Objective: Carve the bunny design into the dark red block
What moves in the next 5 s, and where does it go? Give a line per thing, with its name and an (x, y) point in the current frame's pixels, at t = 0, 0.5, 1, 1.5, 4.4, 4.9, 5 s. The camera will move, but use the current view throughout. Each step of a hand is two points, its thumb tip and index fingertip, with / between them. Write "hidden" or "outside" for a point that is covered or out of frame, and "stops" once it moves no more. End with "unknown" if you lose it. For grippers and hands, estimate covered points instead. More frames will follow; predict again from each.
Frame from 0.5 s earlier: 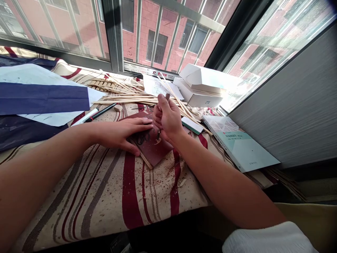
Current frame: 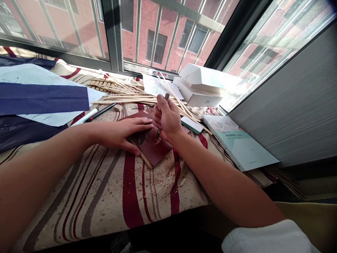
metal carving knife: (162, 117) (161, 116) (165, 114) (164, 117) hidden hidden (161, 127)
left hand: (142, 155)/(153, 126) (141, 155)/(155, 126) (141, 155)/(154, 126) (140, 156)/(155, 131) (184, 116)/(184, 118) (186, 108)/(193, 107) (172, 95)/(181, 77)
right hand: (153, 82)/(162, 106) (154, 89)/(161, 108) (160, 81)/(167, 108) (152, 84)/(168, 114) unknown

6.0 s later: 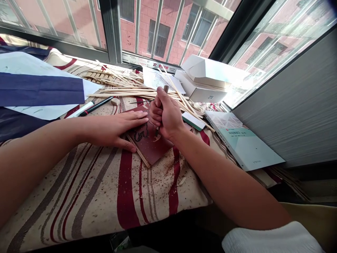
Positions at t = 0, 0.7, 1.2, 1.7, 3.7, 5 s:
metal carving knife: (161, 111) (155, 112) (161, 109) (157, 110) (149, 117) (163, 113)
right hand: (148, 75)/(161, 101) (138, 79)/(153, 105) (152, 74)/(160, 101) (142, 79)/(153, 102) (137, 79)/(150, 111) (162, 57)/(171, 100)

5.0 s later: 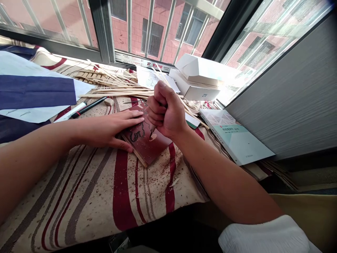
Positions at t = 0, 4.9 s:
left hand: (130, 151)/(147, 121) (190, 119)/(176, 119)

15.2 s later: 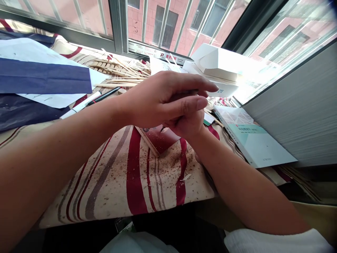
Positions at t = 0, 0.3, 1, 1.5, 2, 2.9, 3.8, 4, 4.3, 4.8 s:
metal carving knife: (171, 119) (170, 120) (168, 121) hidden hidden (174, 102) (169, 103) (170, 103) (174, 101) (167, 101)
left hand: (215, 103)/(217, 95) (219, 102)/(216, 96) (218, 103)/(216, 102) (187, 107)/(194, 115) (188, 101)/(194, 100) (141, 142)/(160, 114) (141, 141)/(159, 113) (141, 142)/(158, 114) (142, 143)/(159, 114) (143, 144)/(161, 115)
right hand: (165, 90)/(173, 116) (167, 85)/(181, 111) unknown

